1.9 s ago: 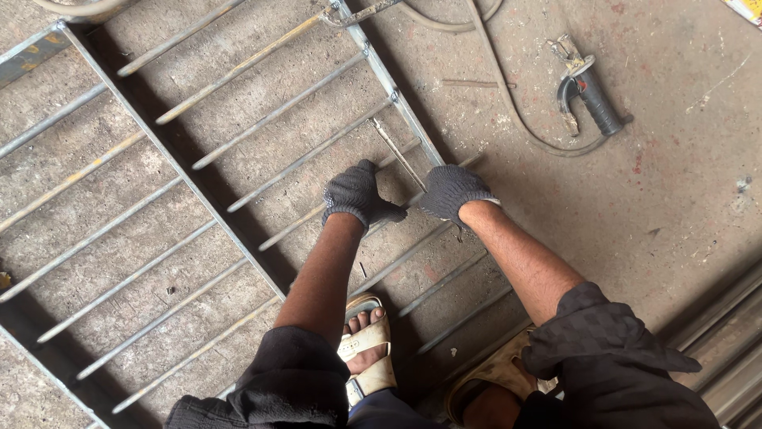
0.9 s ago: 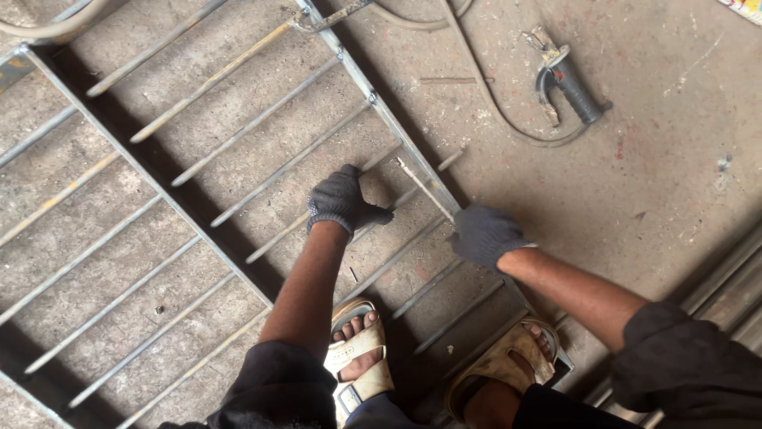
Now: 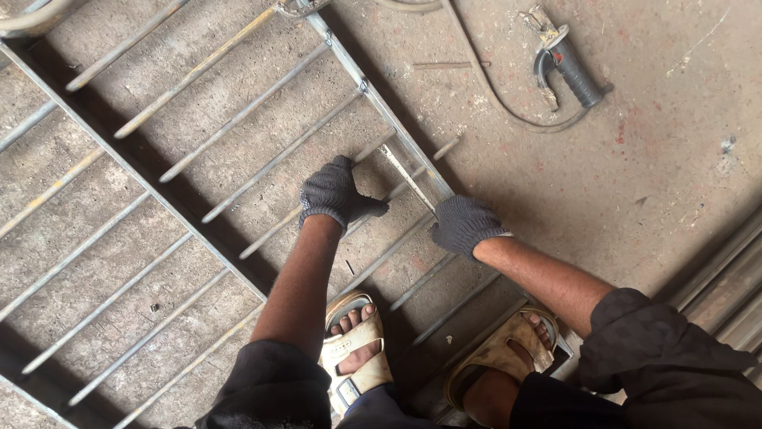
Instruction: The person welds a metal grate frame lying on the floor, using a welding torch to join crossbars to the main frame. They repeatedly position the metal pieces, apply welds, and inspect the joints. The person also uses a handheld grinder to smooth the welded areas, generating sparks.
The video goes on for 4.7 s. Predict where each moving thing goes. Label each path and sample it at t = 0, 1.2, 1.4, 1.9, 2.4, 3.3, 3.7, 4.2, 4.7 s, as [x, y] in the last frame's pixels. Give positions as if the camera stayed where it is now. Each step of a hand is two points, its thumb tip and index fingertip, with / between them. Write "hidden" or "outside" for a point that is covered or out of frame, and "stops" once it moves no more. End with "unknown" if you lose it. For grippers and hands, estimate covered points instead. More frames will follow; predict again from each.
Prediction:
welding electrode holder with cable: [563, 60] [556, 58] [557, 59] [539, 90] [497, 117] [433, 181] [433, 179] [432, 173] [433, 170]
small blue tape measure: [441, 218] [561, 231] stops
right hand: [436, 229]/[454, 232] [542, 105]/[588, 51] [544, 111]/[583, 66] [523, 132]/[557, 117] [523, 150]/[544, 124] [480, 205]/[479, 167] [474, 202]/[477, 163] [472, 200]/[478, 163] [472, 196]/[476, 156]

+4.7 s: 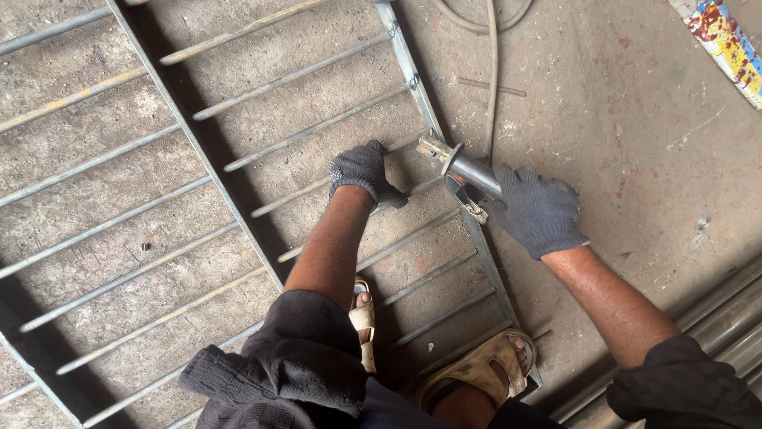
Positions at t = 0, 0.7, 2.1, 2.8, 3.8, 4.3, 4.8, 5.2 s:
welding electrode holder with cable: [468, 172] [463, 172] [471, 176] [472, 175] [510, 138] [547, 148] [549, 153] [549, 145]
left hand: [404, 209]/[378, 156] [404, 209]/[378, 157] [404, 208]/[377, 155] [402, 208]/[374, 156] [403, 205]/[380, 154] [405, 207]/[379, 154] [403, 202]/[372, 154] [380, 216]/[339, 169]
right hand: [491, 207]/[503, 171] [483, 206]/[500, 176] [497, 206]/[508, 173] [482, 199]/[502, 166] [517, 184]/[544, 153] [547, 186]/[577, 161] [541, 178]/[571, 157] [508, 168]/[572, 137]

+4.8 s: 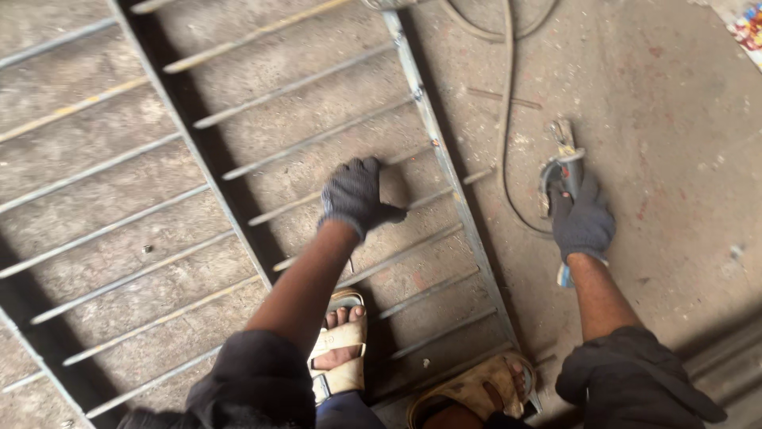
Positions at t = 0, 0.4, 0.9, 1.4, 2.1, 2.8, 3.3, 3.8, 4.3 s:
welding electrode holder with cable: [568, 170] [568, 163] [581, 160] [573, 178] [565, 167] [577, 143] outside outside outside
left hand: [404, 219]/[376, 167] [383, 230]/[344, 180] [388, 227]/[357, 178] [375, 237]/[348, 169] [377, 232]/[346, 169] [389, 183]/[362, 179] [389, 173]/[369, 176] [381, 181]/[355, 180] [453, 140]/[425, 136]
right hand: [558, 197]/[592, 176] [522, 184]/[593, 156] [549, 182]/[599, 161] [533, 190]/[565, 180] [524, 188]/[562, 173] [538, 182]/[605, 122] outside [735, 27]/outside outside

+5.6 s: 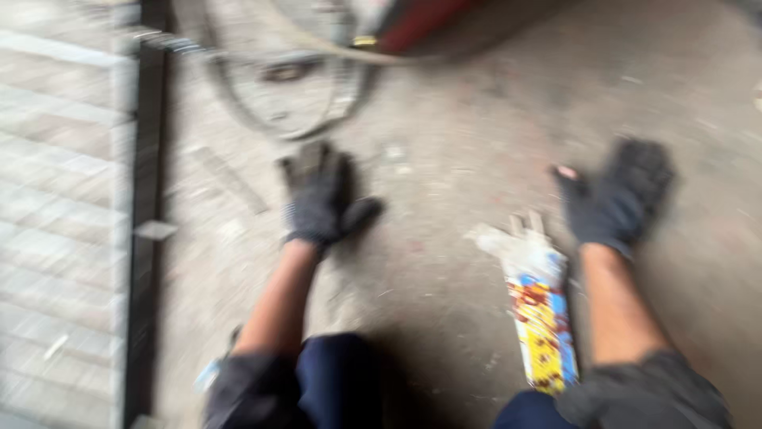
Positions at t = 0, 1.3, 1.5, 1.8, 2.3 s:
left hand: [374, 206]/[339, 155] [422, 207]/[394, 159] [422, 207]/[394, 160] [422, 197]/[394, 150] [418, 204]/[390, 155]
right hand: [561, 170]/[632, 140] [259, 266]/[275, 268] [251, 273]/[267, 276] [247, 268]/[260, 274] [245, 270]/[258, 274]

